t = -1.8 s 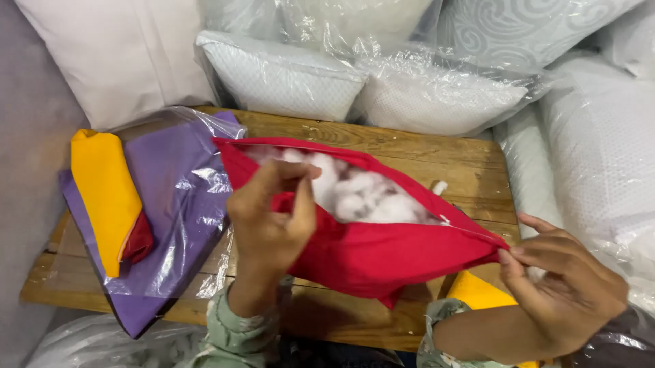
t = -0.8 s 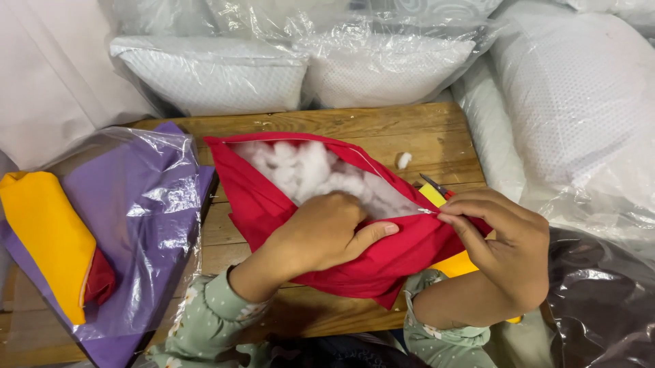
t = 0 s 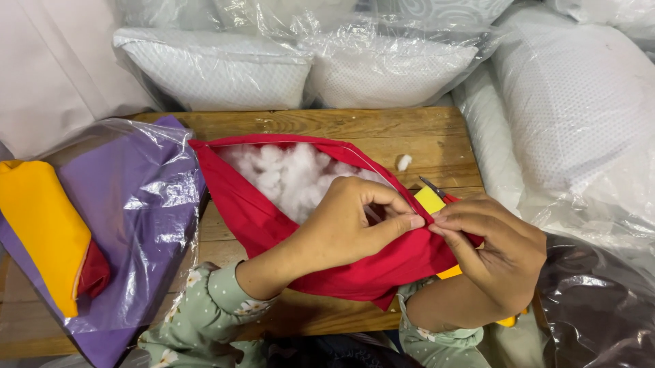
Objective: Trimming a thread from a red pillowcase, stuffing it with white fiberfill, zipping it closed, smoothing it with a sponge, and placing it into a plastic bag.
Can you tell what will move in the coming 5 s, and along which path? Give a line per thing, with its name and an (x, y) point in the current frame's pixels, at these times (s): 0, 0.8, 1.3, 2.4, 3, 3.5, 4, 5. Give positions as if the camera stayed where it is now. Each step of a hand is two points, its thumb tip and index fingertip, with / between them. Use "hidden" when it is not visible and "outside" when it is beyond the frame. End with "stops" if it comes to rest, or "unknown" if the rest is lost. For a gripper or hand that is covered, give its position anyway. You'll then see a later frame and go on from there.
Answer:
red pillowcase stuffed with fiberfill: (319, 217) (317, 222) (311, 221) (302, 241) (300, 220) (250, 255) (271, 241) (300, 222)
left hand: (423, 219)/(420, 228) (417, 228)/(424, 199) (409, 208)/(416, 202) (162, 160)/(168, 169) (175, 305)/(175, 317) (216, 243)/(197, 203) (289, 227)/(283, 195) (297, 215)/(291, 178)
right hand: (432, 225)/(443, 222) (418, 241)/(438, 231) (421, 223)/(424, 228) (437, 222)/(449, 222) (408, 310)/(410, 310) (337, 279)/(341, 221) (299, 236)/(296, 206) (300, 217)/(297, 189)

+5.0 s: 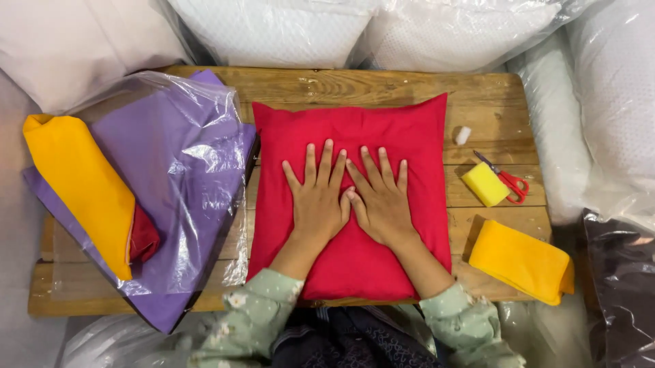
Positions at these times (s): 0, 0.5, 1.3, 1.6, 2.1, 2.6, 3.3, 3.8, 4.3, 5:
left hand: (348, 192)/(344, 152) (346, 180)/(316, 137) (214, 317)/(217, 311) (198, 366)/(188, 346) (380, 226)/(381, 185) (346, 167)/(339, 140) (334, 229)/(328, 188) (324, 217)/(303, 177) (315, 191)/(285, 164) (381, 295)/(382, 260)
right hand: (351, 194)/(347, 163) (464, 144)/(476, 125) (349, 231)/(345, 195) (358, 238)/(352, 198) (341, 226)/(336, 191) (353, 168)/(359, 134) (329, 216)/(327, 183) (378, 207)/(386, 163) (392, 180)/(394, 150) (465, 177)/(485, 160)

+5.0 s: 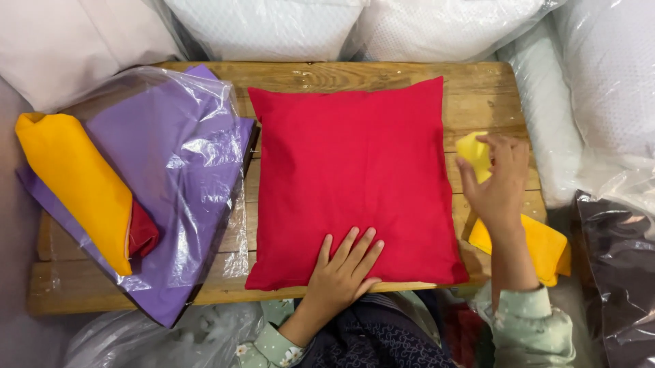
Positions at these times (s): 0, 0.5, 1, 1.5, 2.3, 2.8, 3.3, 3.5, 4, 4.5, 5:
yellow sponge: (475, 153) (432, 107) (411, 78) (382, 77) (287, 213) (283, 142) (321, 60) (311, 208) (409, 95) (460, 109) (455, 162)
left hand: (382, 278)/(381, 243) (369, 264)/(377, 244) (364, 259)/(377, 243) (368, 261)/(375, 241) (312, 273)/(320, 257) (315, 277)/(318, 260) (303, 268)/(319, 252) (352, 285)/(343, 270) (352, 268)/(355, 266) (351, 266)/(352, 265) (348, 265)/(354, 266)
right hand: (459, 158)/(479, 139) (426, 108)/(435, 86) (405, 83)/(413, 70) (379, 87)/(381, 71) (289, 229)/(278, 226) (285, 161)/(276, 141) (316, 64)/(313, 41) (311, 229)/(301, 211) (401, 98)/(406, 79) (455, 111)/(458, 98) (448, 165)/(456, 158)

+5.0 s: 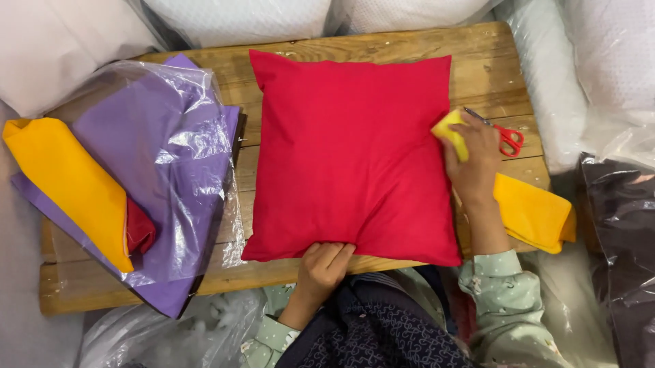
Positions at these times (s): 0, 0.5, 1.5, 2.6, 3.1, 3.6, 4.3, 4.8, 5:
red pillowcase stuffed with fiberfill: (353, 158) (352, 162) (352, 159) (349, 168) (349, 173) (340, 175) (358, 173) stops
yellow sponge: (451, 133) (439, 176) (324, 205) (388, 52) (435, 75) (385, 72) (449, 70) (415, 76) (457, 46)
left hand: (345, 245)/(352, 246) (349, 248)/(357, 248) (353, 244)/(342, 259) (371, 120)/(364, 84) (298, 91)/(258, 92) (240, 99)/(245, 101) (278, 123)/(277, 114) (266, 128)/(266, 121) (269, 125)/(269, 117)
right hand: (445, 136)/(452, 128) (433, 183)/(441, 175) (325, 218)/(317, 197) (380, 57)/(391, 35) (428, 77)/(439, 62) (376, 78)/(380, 58) (441, 74)/(452, 58) (411, 79)/(412, 61) (453, 46)/(464, 20)

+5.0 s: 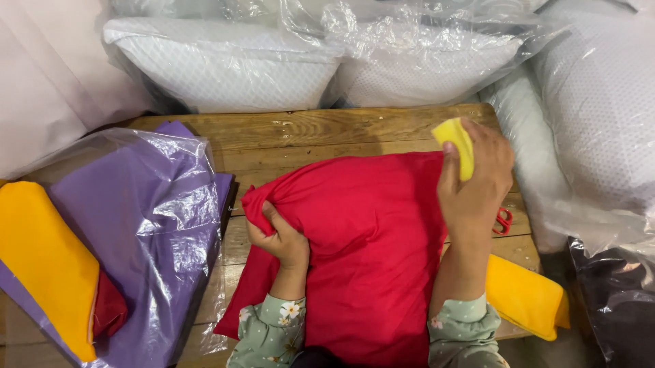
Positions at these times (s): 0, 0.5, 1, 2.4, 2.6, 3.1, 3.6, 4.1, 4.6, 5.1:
red pillowcase stuffed with fiberfill: (353, 256) (348, 252) (343, 255) (339, 274) (337, 235) (326, 281) (332, 249) (331, 244) (329, 243) (334, 240)
yellow sponge: (454, 145) (426, 160) (388, 158) (566, 284) (465, 305) (475, 292) (455, 258) (462, 246) (400, 174) (259, 215)
left hand: (264, 202)/(264, 193) (256, 199)/(252, 190) (253, 201)/(250, 194) outside/(231, 320) (259, 339)/(271, 340) (308, 347)/(297, 319) (365, 321)/(329, 279) (361, 326)/(324, 281) (364, 328)/(327, 285) (368, 327)/(330, 284)
right hand: (451, 145)/(461, 123) (425, 168)/(425, 147) (384, 168)/(373, 149) (515, 289)/(563, 259) (453, 311)/(452, 284) (501, 315)/(514, 275) (448, 256)/(467, 233) (456, 245)/(472, 223) (397, 184)/(396, 162) (264, 219)/(240, 219)

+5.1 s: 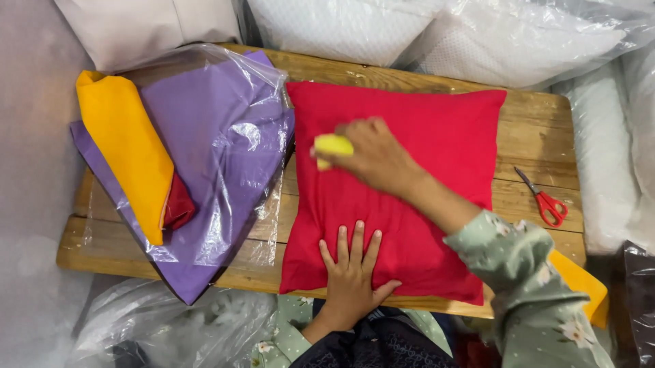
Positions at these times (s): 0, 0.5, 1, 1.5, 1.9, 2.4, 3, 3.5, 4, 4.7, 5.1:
red pillowcase stuffed with fiberfill: (391, 192) (393, 187) (392, 193) (393, 194) (394, 194) (395, 196) (389, 190) (389, 190) (385, 184) (388, 185) (405, 191)
yellow sponge: (333, 149) (312, 245) (367, 105) (424, 90) (376, 273) (458, 162) (477, 166) (504, 170) (476, 196) (523, 127) (430, 211)
left hand: (402, 283)/(378, 232) (400, 279)/(375, 249) (402, 285)/(380, 237) (401, 282)/(378, 235) (398, 281)/(375, 235) (399, 281)/(376, 236) (394, 281)/(372, 236) (394, 282)/(373, 236) (394, 282)/(377, 237) (394, 282)/(378, 239) (438, 248)/(420, 184)
right hand: (334, 155)/(317, 147) (326, 235)/(295, 248) (366, 115)/(369, 93) (419, 101)/(418, 76) (374, 287)/(357, 267) (448, 176)/(471, 138) (462, 176)/(499, 143) (494, 174)/(530, 147) (471, 206)/(482, 181) (516, 131)/(540, 103) (423, 227)/(422, 206)

